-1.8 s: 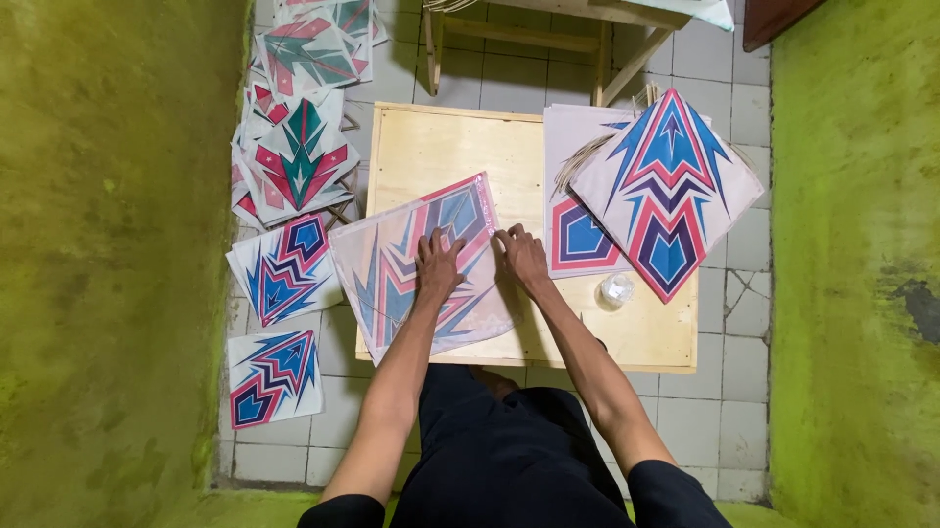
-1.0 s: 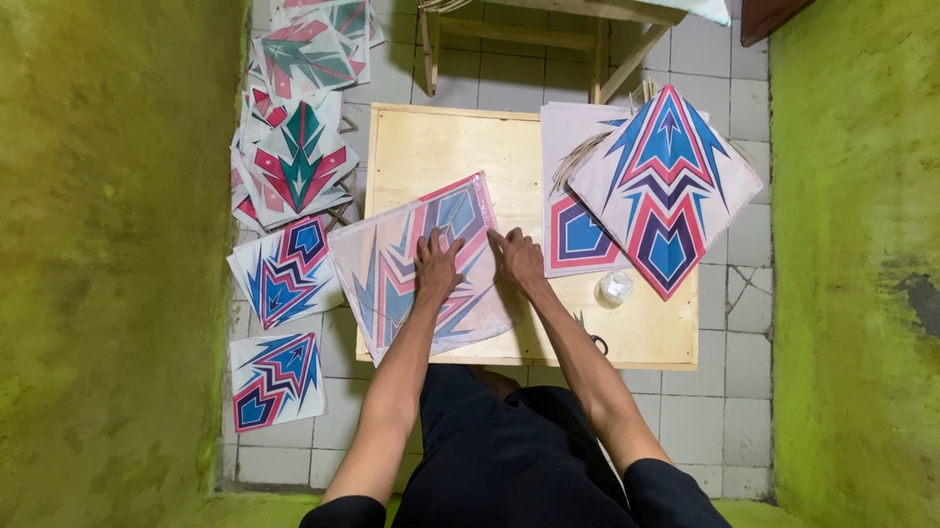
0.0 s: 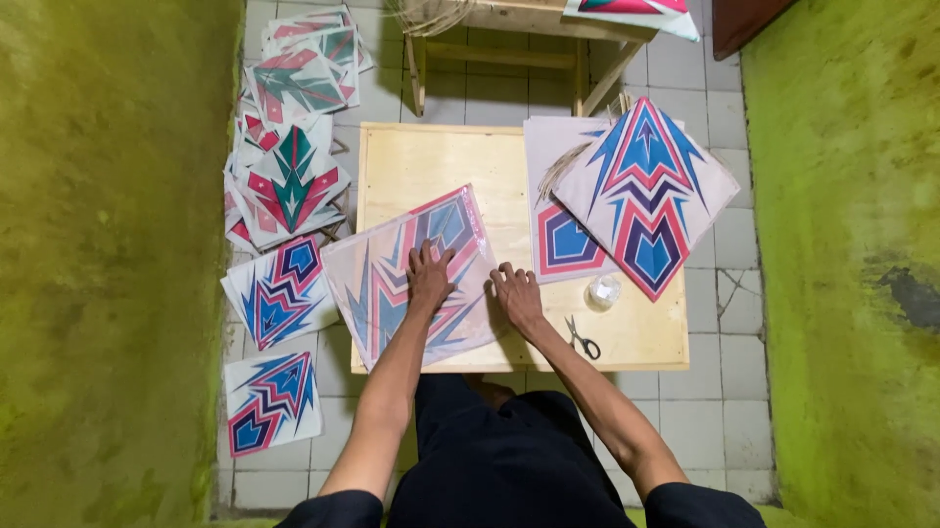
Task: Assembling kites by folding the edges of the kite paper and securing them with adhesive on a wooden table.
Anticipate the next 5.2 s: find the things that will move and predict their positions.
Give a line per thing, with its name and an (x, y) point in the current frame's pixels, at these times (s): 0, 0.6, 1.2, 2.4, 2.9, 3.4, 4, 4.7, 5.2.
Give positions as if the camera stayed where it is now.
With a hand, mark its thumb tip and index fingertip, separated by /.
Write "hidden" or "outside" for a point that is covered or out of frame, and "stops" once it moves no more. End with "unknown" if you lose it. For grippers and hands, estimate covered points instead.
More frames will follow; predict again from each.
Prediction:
left hand: (454, 286)/(454, 253) (454, 285)/(453, 251) (455, 276)/(453, 244) (415, 288)/(419, 273) (413, 286)/(416, 265) (415, 284)/(419, 265) (442, 294)/(447, 272) (449, 297)/(458, 278) (453, 296)/(460, 277)
right hand: (501, 288)/(495, 280) (551, 328)/(549, 306) (613, 264)/(606, 239) (588, 305)/(598, 295) (591, 300)/(599, 296) (593, 302)/(601, 296) (566, 240)/(575, 205) (525, 254)/(519, 224) (516, 292)/(491, 268)

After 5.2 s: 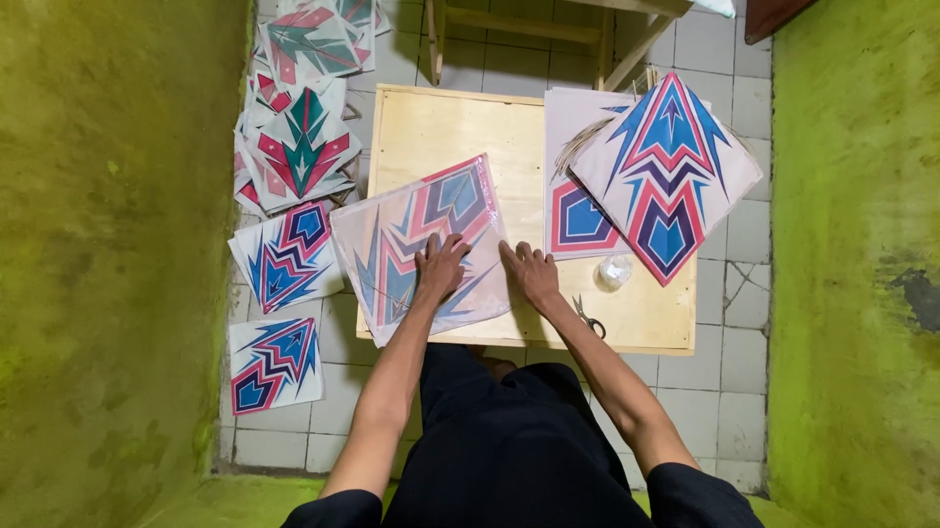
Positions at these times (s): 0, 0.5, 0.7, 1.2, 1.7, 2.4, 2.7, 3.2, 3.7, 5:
right hand: (526, 269)/(502, 242) (513, 273)/(501, 241) (509, 269)/(500, 242) (516, 262)/(501, 239) (509, 256)/(504, 251) (619, 282)/(626, 273) (602, 281)/(609, 270) (604, 281)/(611, 275) (601, 279)/(616, 276) (511, 256)/(498, 234)

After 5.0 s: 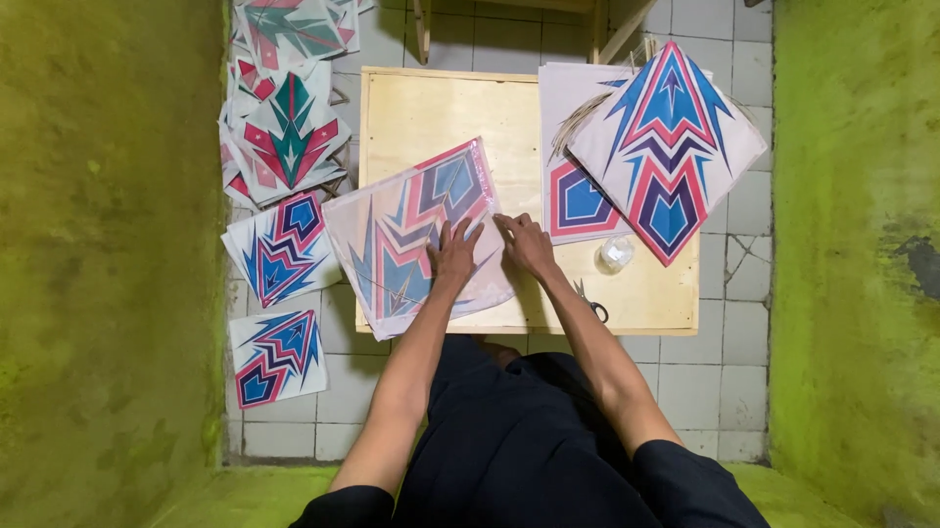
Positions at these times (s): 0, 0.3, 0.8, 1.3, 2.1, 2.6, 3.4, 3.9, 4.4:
right hand: (509, 242)/(495, 219) (514, 241)/(498, 227) (516, 234)/(493, 219) (510, 235)/(495, 226) (511, 244)/(494, 226) (512, 257)/(505, 256) (600, 266)/(612, 254) stops

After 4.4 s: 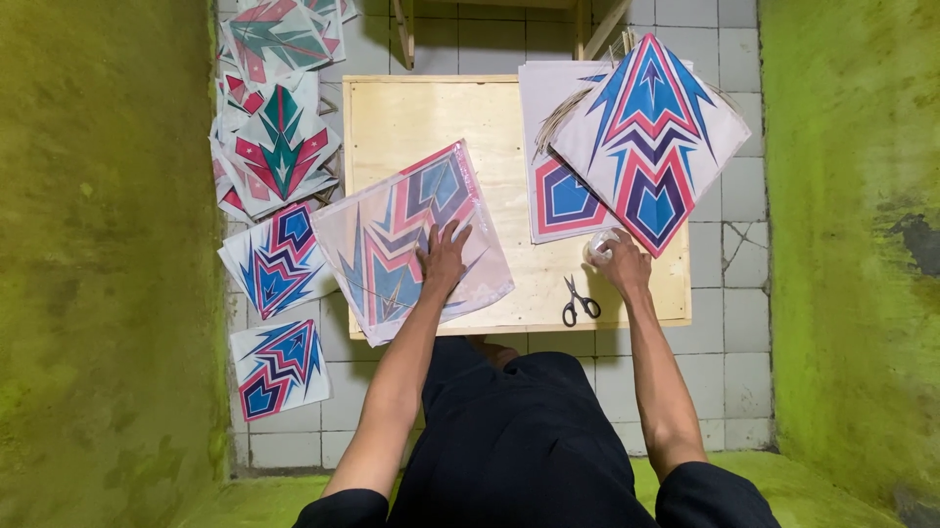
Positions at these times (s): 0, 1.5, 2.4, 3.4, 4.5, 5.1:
right hand: (592, 259)/(599, 254) (504, 263)/(489, 244) (502, 256)/(487, 241) (506, 262)/(490, 253) (598, 262)/(604, 249) (595, 259)/(600, 251)

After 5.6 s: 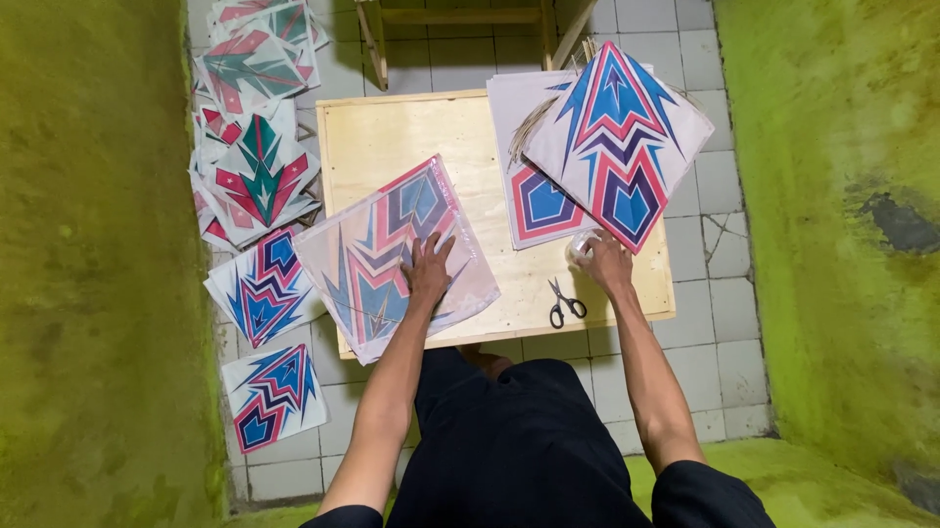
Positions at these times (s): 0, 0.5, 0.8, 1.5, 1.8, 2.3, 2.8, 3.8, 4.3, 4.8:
left hand: (448, 280)/(452, 240) (447, 280)/(451, 240) (448, 280)/(451, 241) (446, 280)/(451, 240) (446, 280)/(451, 240) (446, 280)/(451, 240) (447, 279)/(451, 240) (446, 279)/(451, 240) (447, 285)/(449, 252) (465, 305)/(468, 274)
right hand: (577, 260)/(583, 254) (573, 262)/(589, 247) (506, 288)/(500, 279) (494, 286)/(477, 270) (499, 291)/(479, 282) (496, 286)/(475, 273) (490, 293)/(474, 268) (533, 278)/(523, 269) (604, 267)/(592, 242) (517, 312)/(486, 277)

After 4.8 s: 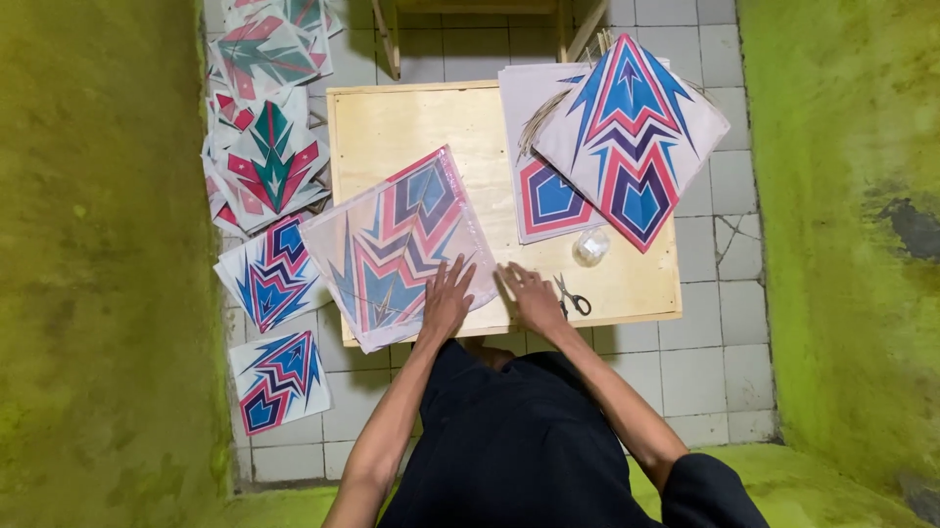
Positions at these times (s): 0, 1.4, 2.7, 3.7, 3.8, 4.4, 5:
right hand: (523, 306)/(493, 270) (492, 305)/(486, 280) (500, 301)/(483, 278) (516, 294)/(494, 291) (524, 290)/(505, 278) (590, 267)/(582, 250) (585, 265)/(589, 256)

